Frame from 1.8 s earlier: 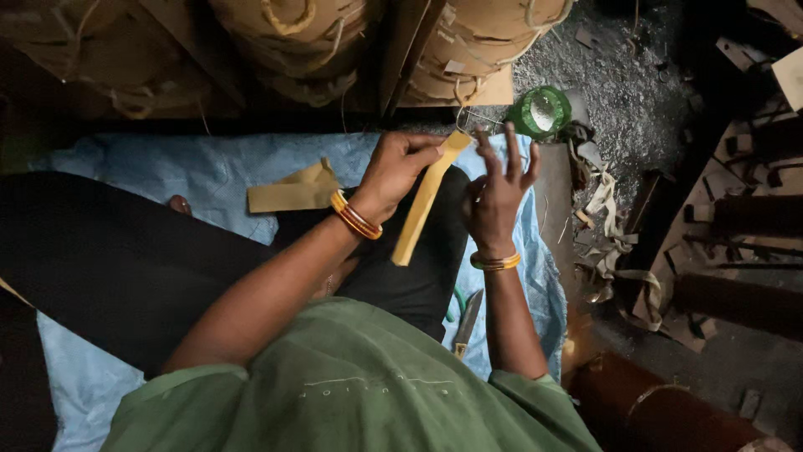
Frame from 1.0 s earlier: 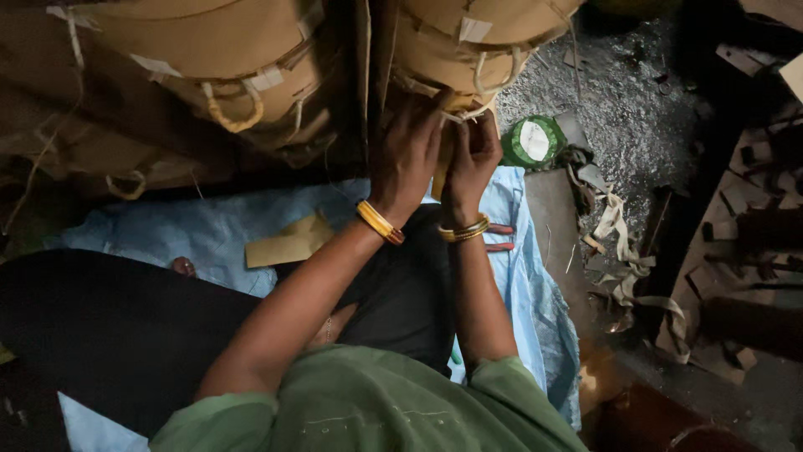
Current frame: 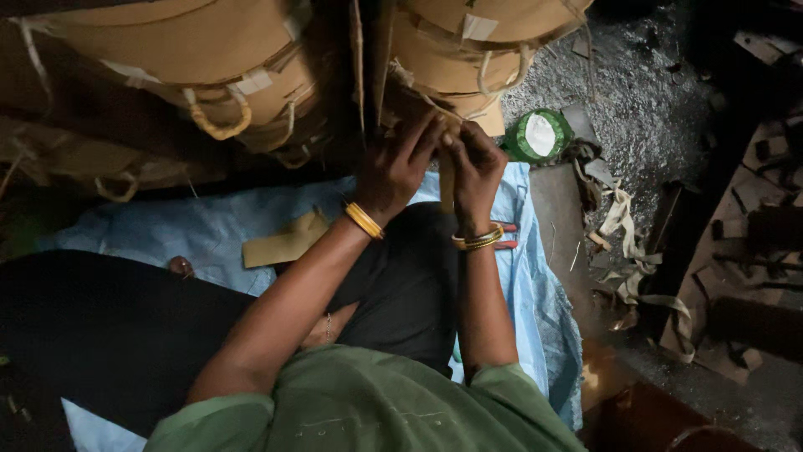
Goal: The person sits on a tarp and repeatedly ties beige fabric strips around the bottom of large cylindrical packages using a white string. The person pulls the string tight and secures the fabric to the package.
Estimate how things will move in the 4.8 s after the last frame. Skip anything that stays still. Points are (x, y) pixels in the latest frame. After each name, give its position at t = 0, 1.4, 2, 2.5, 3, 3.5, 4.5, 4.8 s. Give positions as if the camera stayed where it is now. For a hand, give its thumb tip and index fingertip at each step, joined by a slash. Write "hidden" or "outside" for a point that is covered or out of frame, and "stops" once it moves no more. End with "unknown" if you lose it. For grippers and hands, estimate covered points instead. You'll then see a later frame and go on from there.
beige fabric strip: (447, 173) (508, 138) (526, 75) (478, 104) (464, 134) (478, 129) (477, 103) (485, 96)
left hand: (425, 144)/(440, 116) (441, 125)/(452, 104) (445, 126)/(466, 100) (449, 130)/(462, 98) (448, 128)/(460, 106) (443, 129)/(457, 112) (461, 121)/(470, 107) (463, 126)/(469, 94)
right hand: (448, 136)/(447, 126) (519, 120)/(487, 119) (477, 120)/(470, 106) (457, 133)/(470, 126) (456, 154)/(471, 152) (502, 137)/(486, 158) (483, 118)/(482, 94) (473, 132)/(494, 112)

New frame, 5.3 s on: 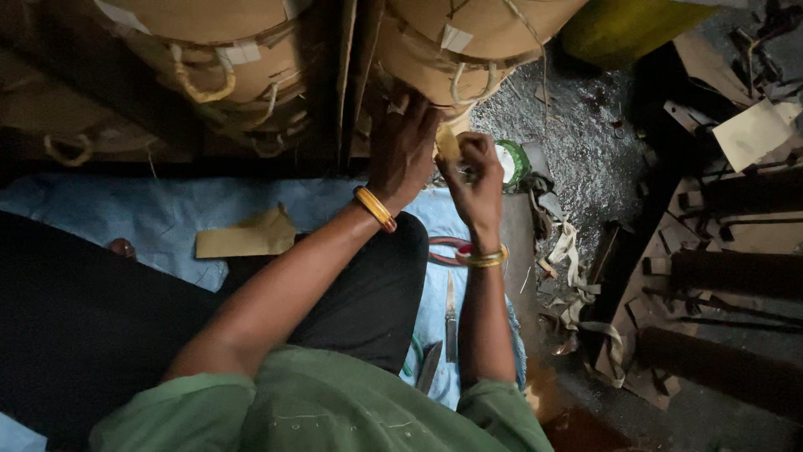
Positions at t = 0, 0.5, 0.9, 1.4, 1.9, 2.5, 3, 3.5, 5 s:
beige fabric strip: (447, 141) (455, 131) (454, 117) (453, 112) (455, 117) (458, 136) (464, 138) (457, 130) (466, 135)
left hand: (429, 134)/(439, 108) (426, 143)/(436, 122) (435, 128)/(435, 124) (433, 133)/(443, 112) (449, 126)/(448, 111) (447, 139)/(453, 111) (441, 137)/(454, 114) (448, 127)/(447, 120) (448, 126)/(449, 117)
right hand: (444, 157)/(451, 149) (476, 129)/(462, 151) (492, 126)/(472, 120) (450, 119)/(448, 121) (442, 145)/(455, 108) (451, 150)/(459, 127) (483, 139)/(474, 159) (466, 139)/(467, 118) (469, 140)/(463, 148)

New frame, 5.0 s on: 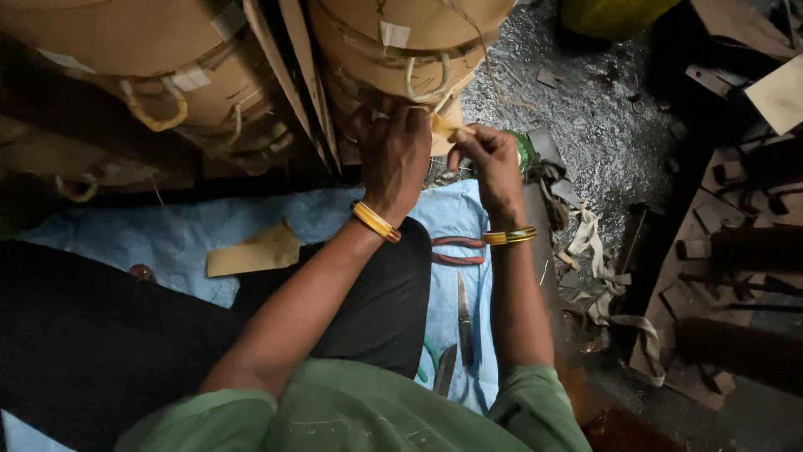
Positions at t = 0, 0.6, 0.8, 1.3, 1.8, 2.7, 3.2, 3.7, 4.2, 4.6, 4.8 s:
beige fabric strip: (445, 128) (437, 123) (449, 124) (447, 109) (431, 111) (436, 110) (441, 120) (433, 122) (439, 125) (439, 121) (436, 117)
right hand: (452, 134)/(447, 142) (451, 125)/(443, 134) (460, 127)/(458, 135) (440, 110)/(445, 116) (432, 121)/(428, 100) (458, 117)/(469, 97) (445, 129)/(447, 131) (499, 184)/(513, 147) (455, 160)/(483, 150) (446, 142)/(441, 133) (440, 143)/(434, 128)

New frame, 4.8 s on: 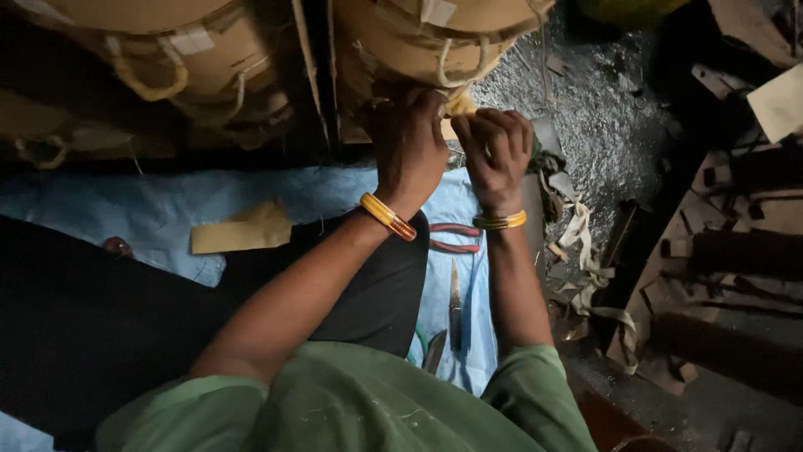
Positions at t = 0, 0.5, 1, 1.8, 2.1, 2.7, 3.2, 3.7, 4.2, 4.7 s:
beige fabric strip: (459, 104) (460, 106) (441, 88) hidden hidden hidden (445, 100) hidden hidden hidden
beige fabric strip: (231, 236) (231, 236) (231, 236) (231, 236) (231, 236) (231, 236) (231, 236) (231, 236) (231, 236) (250, 222)
left hand: (436, 113)/(445, 100) (444, 112)/(444, 94) (443, 102)/(437, 109) (436, 113)/(442, 101) (433, 116)/(438, 105) (445, 114)/(436, 105) (437, 101)/(434, 101) (436, 120)/(441, 97) (405, 215)/(418, 181) (240, 231)/(249, 209)
right hand: (461, 132)/(457, 117) (462, 134)/(463, 123) (482, 107)/(483, 113) (464, 115)/(457, 97) (454, 115)/(448, 99) (456, 114)/(449, 96) (466, 127)/(451, 105) (475, 109)/(462, 89) (440, 120)/(429, 86) (280, 239)/(281, 205)

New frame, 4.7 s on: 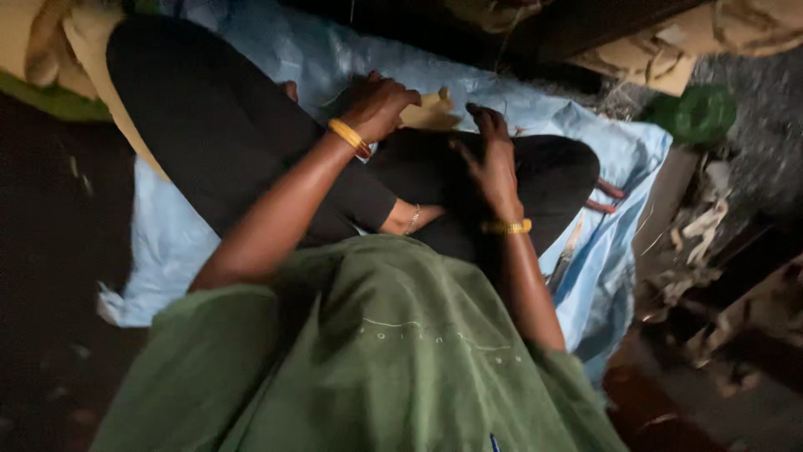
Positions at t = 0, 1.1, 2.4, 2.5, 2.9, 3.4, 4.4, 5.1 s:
beige fabric strip: (424, 116) (526, 198) (536, 201) (532, 200) (545, 206) (558, 216) (540, 188) (588, 177)
left hand: (407, 121)/(424, 101) (492, 162)/(502, 161) (516, 170)/(514, 170) (510, 167)/(507, 169) (540, 142)/(544, 142) (544, 213)/(542, 206) (509, 181)/(511, 186) (578, 167)/(583, 165)
right hand: (455, 143)/(472, 108) (536, 231)/(545, 214) (556, 225)/(552, 222) (552, 223)/(550, 221) (569, 232)/(570, 233) (562, 221)/(563, 220) (687, 149)/(741, 99) (689, 136)/(744, 85)

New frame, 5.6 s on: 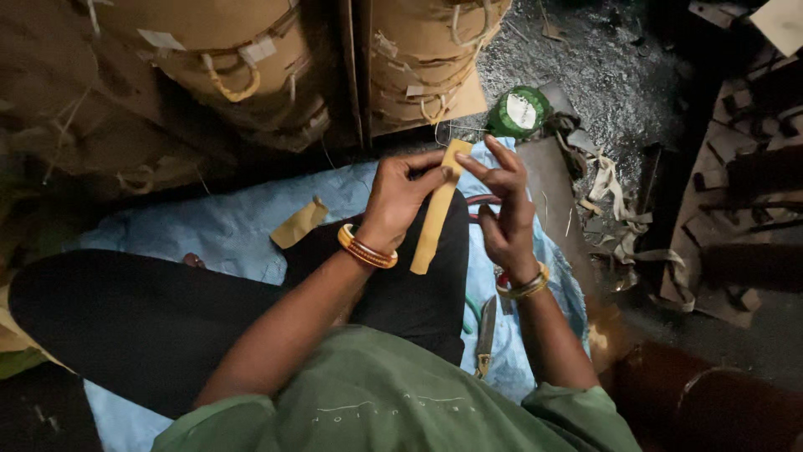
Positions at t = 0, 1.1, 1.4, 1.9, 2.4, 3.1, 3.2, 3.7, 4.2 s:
beige fabric strip: (438, 207) (496, 125) (474, 97) (463, 75) (481, 78) (476, 27) (484, 39) (481, 21) (477, 52)
left hand: (451, 170)/(458, 158) (492, 31)/(480, 14) (468, 35)/(466, 22) (463, 23)/outside (471, 21)/(468, 3) (449, 65)/(477, 32) (453, 69)/(479, 36) (484, 31)/(476, 14) (458, 61)/(459, 29)
right hand: (487, 212)/(487, 172) (504, 85)/(497, 85) (479, 58)/(468, 51) (465, 36)/(448, 26) (469, 56)/(456, 36) (490, 37)/(476, 27) (493, 29)/(477, 15) (483, 36)/(475, 27) (508, 38)/(494, 27)

